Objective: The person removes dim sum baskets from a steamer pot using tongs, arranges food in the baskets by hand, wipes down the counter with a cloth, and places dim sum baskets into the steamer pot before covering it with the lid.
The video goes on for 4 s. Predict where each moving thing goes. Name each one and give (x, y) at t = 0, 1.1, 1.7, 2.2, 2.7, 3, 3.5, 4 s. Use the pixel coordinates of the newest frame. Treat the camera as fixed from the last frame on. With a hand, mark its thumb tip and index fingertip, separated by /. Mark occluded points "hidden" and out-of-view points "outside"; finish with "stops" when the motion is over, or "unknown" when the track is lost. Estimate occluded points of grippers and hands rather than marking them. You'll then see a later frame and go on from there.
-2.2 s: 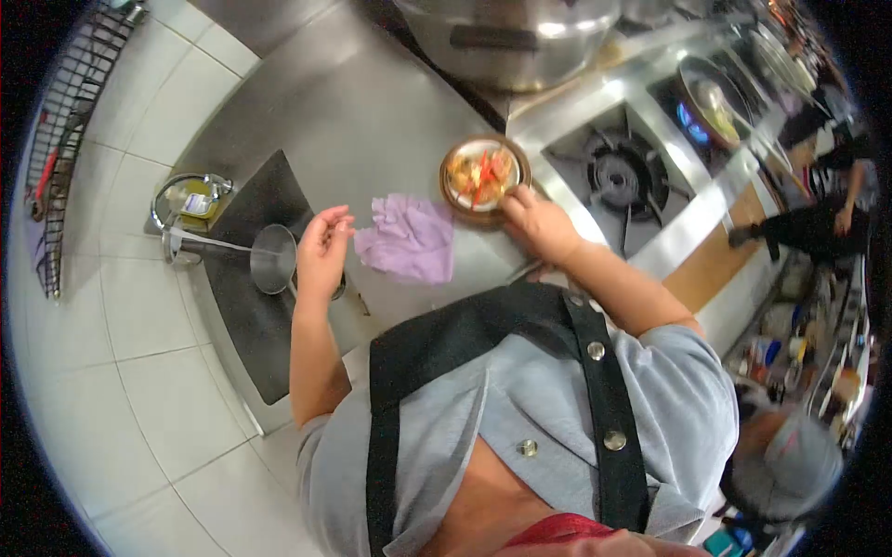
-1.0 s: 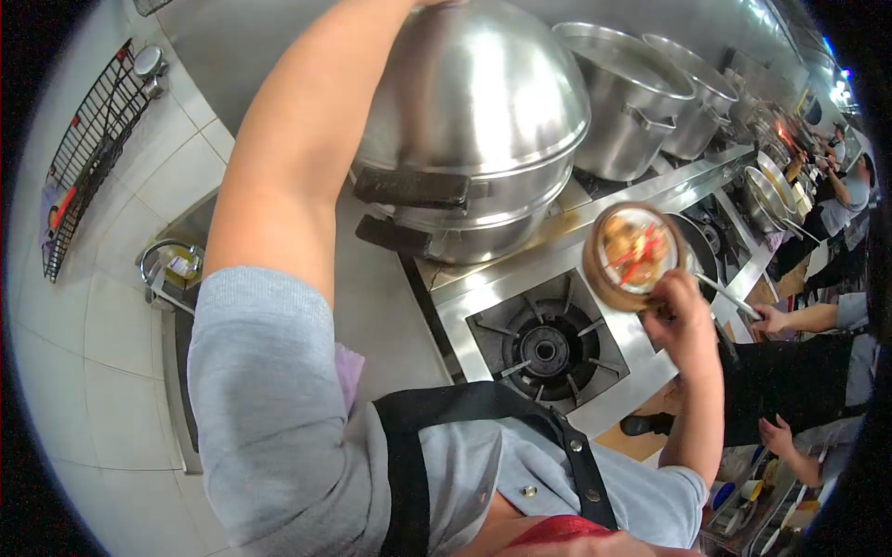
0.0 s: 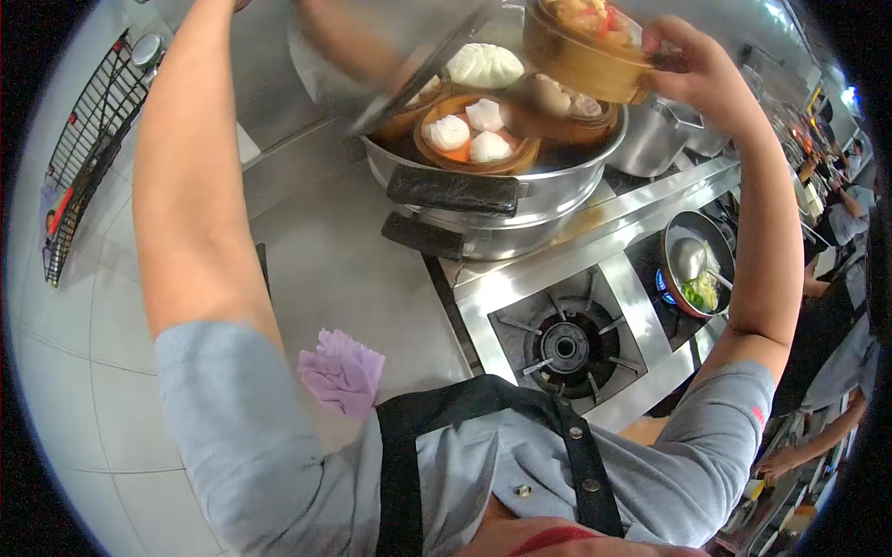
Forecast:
bamboo basket of dim sum with red chili strips: (588, 45) (680, 135) (616, 58) (557, 61) (559, 83) (563, 83) (568, 87) hidden
domed steel steamer lid: (379, 53) (383, 20) (380, 11) (329, 14) (357, 39) (366, 54) (440, 65) (505, 82)
right hand: (654, 80)/(656, 54) (744, 195)/(750, 165) (693, 94)/(692, 70) (635, 91)/(634, 68) (612, 107)/(611, 82) (612, 106)/(609, 80) unknown

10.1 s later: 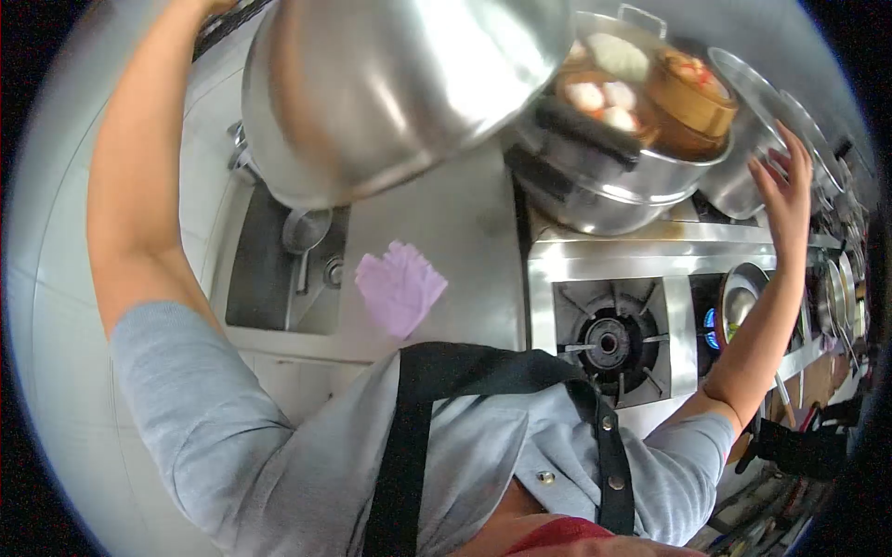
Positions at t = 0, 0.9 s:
domed steel steamer lid: (397, 84) (386, 199)
left hand: outside (379, 155)/(384, 141)
right hand: (756, 160)/(776, 122) (461, 236)/(435, 183)

